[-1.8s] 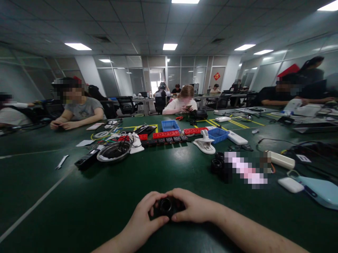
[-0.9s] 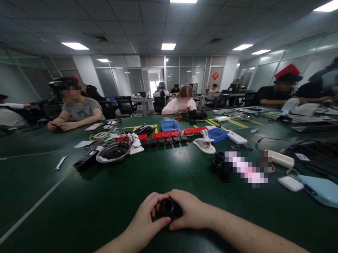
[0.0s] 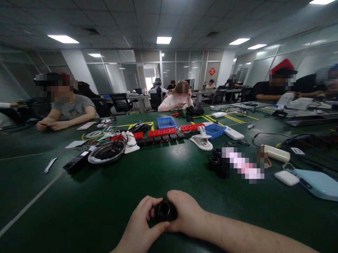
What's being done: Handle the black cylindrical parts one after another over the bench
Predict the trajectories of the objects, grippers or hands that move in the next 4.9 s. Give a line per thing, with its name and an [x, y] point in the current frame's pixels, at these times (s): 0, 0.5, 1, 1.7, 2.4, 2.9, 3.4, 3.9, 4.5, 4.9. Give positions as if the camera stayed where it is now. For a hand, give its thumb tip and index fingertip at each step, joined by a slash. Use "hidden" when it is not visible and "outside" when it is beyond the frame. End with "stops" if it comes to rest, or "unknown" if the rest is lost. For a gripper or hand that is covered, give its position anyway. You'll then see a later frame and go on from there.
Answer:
black ring collar: [172, 213] [174, 212] [174, 213] [175, 213] [174, 212] [174, 211] [175, 212] [168, 218] [164, 217] [164, 216]
left hand: [164, 221]/[165, 207] [164, 227]/[169, 207] [165, 229]/[167, 210] [165, 231]/[167, 209] [164, 227]/[163, 209] [164, 229]/[168, 205] [168, 231]/[165, 209] [165, 225]/[165, 198] [161, 224]/[161, 195] [167, 226]/[162, 194]
right hand: [164, 230]/[169, 209] [174, 232]/[167, 211] [170, 236]/[170, 213] [174, 234]/[165, 217] [164, 234]/[168, 211] [172, 231]/[165, 215] [167, 233]/[171, 211] [165, 240]/[162, 203] [165, 215]/[161, 202] [166, 208]/[162, 199]

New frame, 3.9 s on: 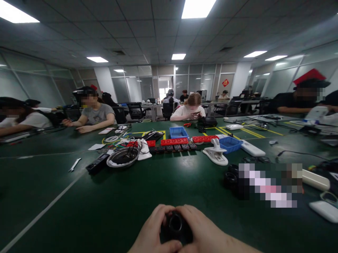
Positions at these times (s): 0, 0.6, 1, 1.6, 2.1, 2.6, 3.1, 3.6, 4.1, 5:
black ring collar: [179, 236] [175, 234] [175, 232] [175, 234] [184, 229] [183, 225] [186, 231] [182, 231] [186, 230] [187, 227]
left hand: [176, 243]/[176, 213] [172, 241]/[173, 208] [178, 244]/[173, 207] [178, 248]/[171, 204] [172, 234]/[176, 215] [174, 234]/[174, 219] [177, 240]/[180, 222] [175, 234]/[175, 221] [176, 243]/[175, 225] [180, 245]/[176, 221]
right hand: outside/[174, 217] [177, 231]/[173, 216] [179, 223]/[174, 213] [189, 201]/[183, 191] [186, 244]/[174, 218] [177, 245]/[177, 221] [183, 252]/[181, 228] outside/[177, 221] outside/[181, 227] [180, 248]/[180, 228]

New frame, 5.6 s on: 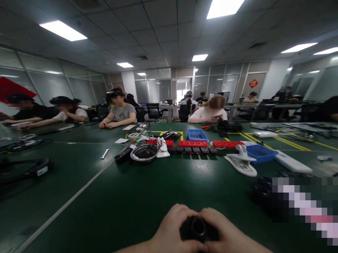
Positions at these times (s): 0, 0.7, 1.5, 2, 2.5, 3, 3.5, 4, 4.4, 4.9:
black cylindrical fitting: [198, 228] [196, 229] [194, 227] [196, 224] [194, 223] [192, 228] [169, 210] [106, 175] [112, 174] [112, 174]
black ring collar: [209, 233] [208, 234] [206, 233] [209, 232] [206, 226] [209, 212] [203, 213] [202, 214] [205, 215] [174, 192]
left hand: [202, 250]/[200, 217] [198, 242]/[200, 219] [197, 241]/[198, 220] [197, 242]/[197, 214] [194, 244]/[193, 214] [200, 248]/[194, 224] [172, 224]/[170, 205] [110, 175]/[105, 172] [186, 223]/[187, 193] [173, 196]/[171, 189]
right hand: [199, 249]/[194, 227] outside/[200, 229] outside/[203, 231] [197, 248]/[193, 213] [195, 243]/[195, 206] [203, 217]/[205, 202] [202, 219]/[206, 219] [200, 220]/[199, 196] [211, 199]/[207, 188] [210, 201]/[207, 193]

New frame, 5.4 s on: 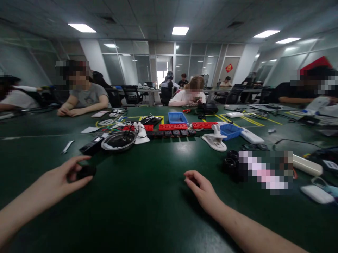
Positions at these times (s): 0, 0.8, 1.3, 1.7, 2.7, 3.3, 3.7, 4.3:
black ring collar: [86, 172] [58, 168] [72, 167] stops
black cylindrical fitting: [230, 161] [230, 161] [230, 161] [230, 161] [168, 227] [176, 225] [173, 214] [172, 212]
left hand: [85, 175]/[85, 160] [68, 165]/[61, 159] unknown
right hand: [185, 179]/[182, 176] [182, 182]/[181, 175] [196, 172]/[192, 164] [233, 148]/[238, 149] [187, 223]/[172, 183] [171, 237]/[169, 213] [177, 203]/[176, 207] [180, 237]/[176, 216]

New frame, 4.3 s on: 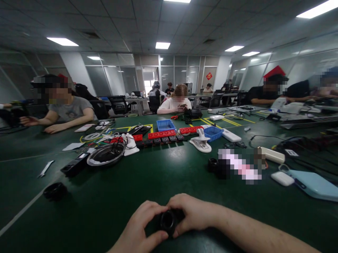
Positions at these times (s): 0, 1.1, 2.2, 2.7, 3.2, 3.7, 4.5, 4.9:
left hand: [167, 233]/[170, 212] [170, 240]/[167, 213] [166, 236]/[166, 212] [164, 233]/[163, 216] [165, 232]/[168, 208] [164, 232]/[167, 209] [165, 231]/[166, 210] [166, 229]/[164, 204]
right hand: [174, 242]/[169, 222] [173, 241]/[169, 220] [173, 238]/[166, 223] [165, 245]/[170, 216] [172, 236]/[167, 220] [170, 236]/[167, 220] [166, 249]/[164, 214] [170, 245]/[161, 211]

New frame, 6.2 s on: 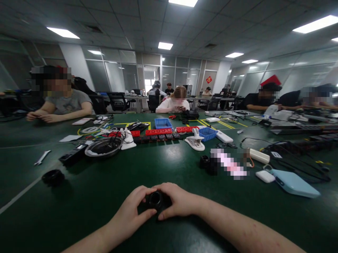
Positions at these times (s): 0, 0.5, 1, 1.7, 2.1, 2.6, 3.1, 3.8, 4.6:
black cylindrical fitting: [155, 199] [156, 202] [156, 203] [158, 206] [156, 202] [156, 200] [157, 202] [156, 202] [154, 198]
left hand: [154, 207]/[158, 192] [154, 210]/[159, 196] [155, 212]/[156, 200] [156, 221]/[160, 199] [154, 214]/[156, 197] [153, 220]/[158, 197] [156, 219]/[155, 199] [153, 220]/[159, 196] [152, 214]/[156, 194]
right hand: [158, 222]/[150, 192] [161, 218]/[158, 204] [152, 223]/[161, 201] [161, 224]/[154, 207] [155, 222]/[160, 202] [164, 217]/[153, 204] [158, 224]/[158, 204] [163, 219]/[153, 205] [157, 224]/[153, 200]

